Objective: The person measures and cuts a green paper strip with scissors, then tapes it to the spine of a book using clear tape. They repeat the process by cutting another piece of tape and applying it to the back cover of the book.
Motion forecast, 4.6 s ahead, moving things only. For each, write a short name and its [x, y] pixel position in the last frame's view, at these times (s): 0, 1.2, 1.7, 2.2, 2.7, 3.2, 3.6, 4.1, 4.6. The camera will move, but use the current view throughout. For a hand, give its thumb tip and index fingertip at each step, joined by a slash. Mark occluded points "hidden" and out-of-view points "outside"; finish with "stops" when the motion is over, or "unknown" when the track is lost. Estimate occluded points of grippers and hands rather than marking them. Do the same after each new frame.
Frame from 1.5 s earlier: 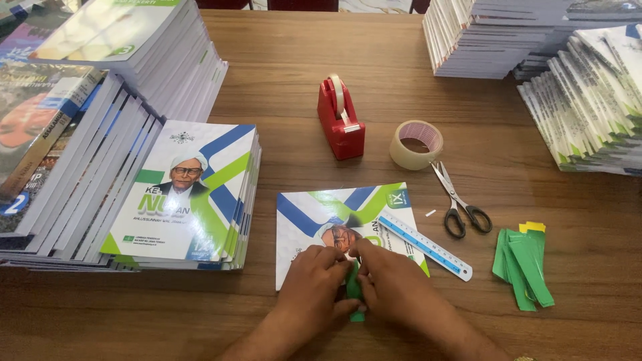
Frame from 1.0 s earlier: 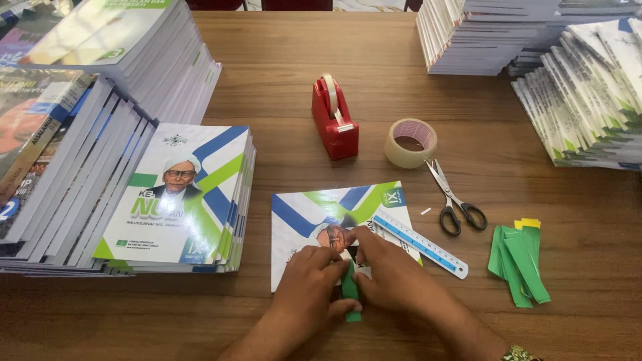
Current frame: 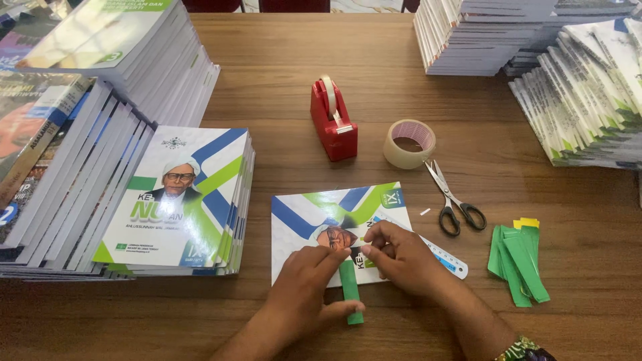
roll of wide clear tape: [409, 143] [409, 143] [408, 140] [396, 205] [382, 233] [375, 238] [366, 245] [369, 251] [375, 277]
blue and white ruler: [431, 250] [432, 216] [479, 247] stops
left hand: [360, 306]/[348, 255] [397, 348]/[412, 333] unknown
right hand: [364, 250]/[365, 248] [423, 200]/[422, 186] [419, 162]/[410, 155] [436, 189]/[392, 186] [433, 235]/[380, 210] [405, 265]/[373, 221] [389, 281]/[398, 226] [380, 275]/[375, 237] [428, 246]/[406, 234]

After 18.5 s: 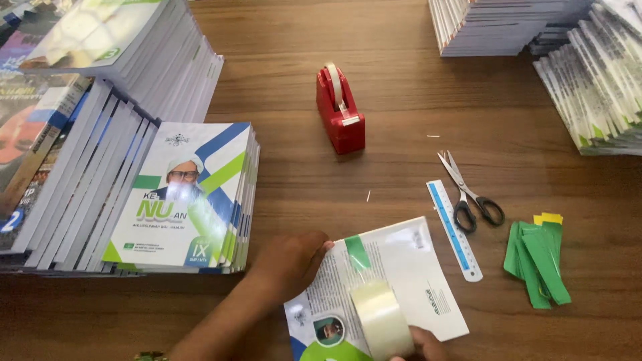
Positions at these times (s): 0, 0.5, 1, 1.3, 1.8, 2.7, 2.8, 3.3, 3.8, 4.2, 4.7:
white, green and blue paperback book: [371, 299] [366, 265] [369, 276] [375, 257] [365, 283] [365, 250] [365, 248] [360, 247] [356, 251] [356, 255] [353, 255]
green paper strip: [357, 253] [354, 249] [351, 249] [383, 212] [401, 252] [381, 230] [379, 230] [378, 231] [376, 233] [375, 238] [374, 239]
roll of wide clear tape: hidden hidden [375, 305] [365, 247] [368, 254] [336, 242] [337, 240] [336, 239] [334, 240] [328, 242] [330, 245]
black-handled scissors: [465, 191] [465, 191] [465, 191] [465, 191] [463, 198] [422, 193] [414, 193] [409, 203] [407, 206] [404, 207] [399, 209]
left hand: [328, 246]/[316, 255] [343, 302]/[360, 235] [335, 323]/[364, 256] [332, 243]/[318, 180] [384, 264]/[373, 219] [338, 262]/[324, 225] [339, 261]/[325, 226] [333, 252]/[316, 220] [330, 254]/[312, 211] [320, 244]/[314, 210] [330, 267]/[316, 224]

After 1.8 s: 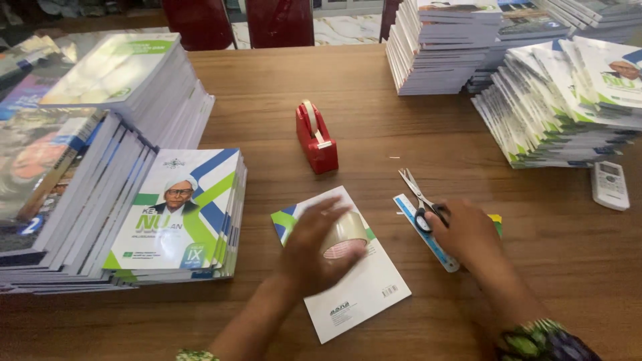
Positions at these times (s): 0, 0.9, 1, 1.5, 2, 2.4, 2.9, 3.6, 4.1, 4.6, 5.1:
white, green and blue paperback book: [342, 263] [341, 243] [342, 243] [338, 247] [334, 251] [334, 257] [331, 259] [321, 267] stops
green paper strip: [369, 235] [354, 224] [353, 225] [353, 229] [351, 232] [351, 237] [350, 241] [346, 248] stops
roll of wide clear tape: [343, 239] [317, 235] [319, 235] [318, 237] [316, 236] [311, 237] [313, 240] [311, 243] [306, 241] [301, 247] [303, 253]
black-handled scissors: [422, 202] [389, 199] [383, 199] [379, 208] [377, 209] [374, 210] [371, 213] [373, 204] [374, 291] [355, 294] [352, 288]
left hand: [357, 247]/[345, 210] [320, 253]/[307, 222] [321, 254]/[308, 224] [316, 248]/[301, 222] [313, 247]/[297, 213] [304, 239]/[298, 213] [313, 259]/[300, 223] [308, 259]/[298, 221] [299, 251]/[290, 226] [292, 261]/[282, 230] [294, 270]/[280, 238]
right hand: [429, 216]/[440, 220] [361, 226]/[371, 215] [357, 229]/[368, 219] [356, 232]/[367, 222] [353, 232]/[364, 223] [352, 235]/[363, 224] [351, 236]/[362, 224] [363, 228]/[369, 213] [394, 310]/[390, 336] [362, 305]/[372, 334] [365, 301]/[356, 326]

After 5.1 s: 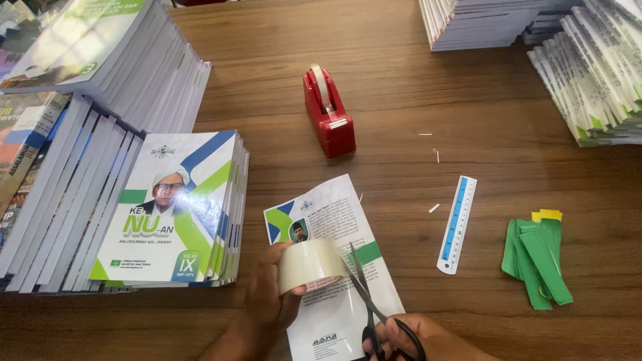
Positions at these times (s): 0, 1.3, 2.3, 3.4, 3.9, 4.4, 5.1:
roll of wide clear tape: [311, 266] [307, 266] [304, 268] [306, 302] [308, 302] [311, 311] [311, 220]
black-handled scissors: [370, 304] [376, 301] [371, 303] [401, 181] [406, 185] [408, 183] [422, 177]
left hand: [301, 289]/[285, 245] [297, 289]/[278, 246] [290, 293]/[275, 245] [302, 242]/[307, 256] [302, 243]/[307, 256] [291, 283]/[315, 264] [278, 225]/[284, 194]
right hand: [386, 323]/[375, 347] [385, 316]/[388, 340] [389, 331]/[368, 349] [404, 213]/[420, 183] [418, 208]/[433, 190] [421, 210]/[438, 189] [432, 201]/[447, 184]

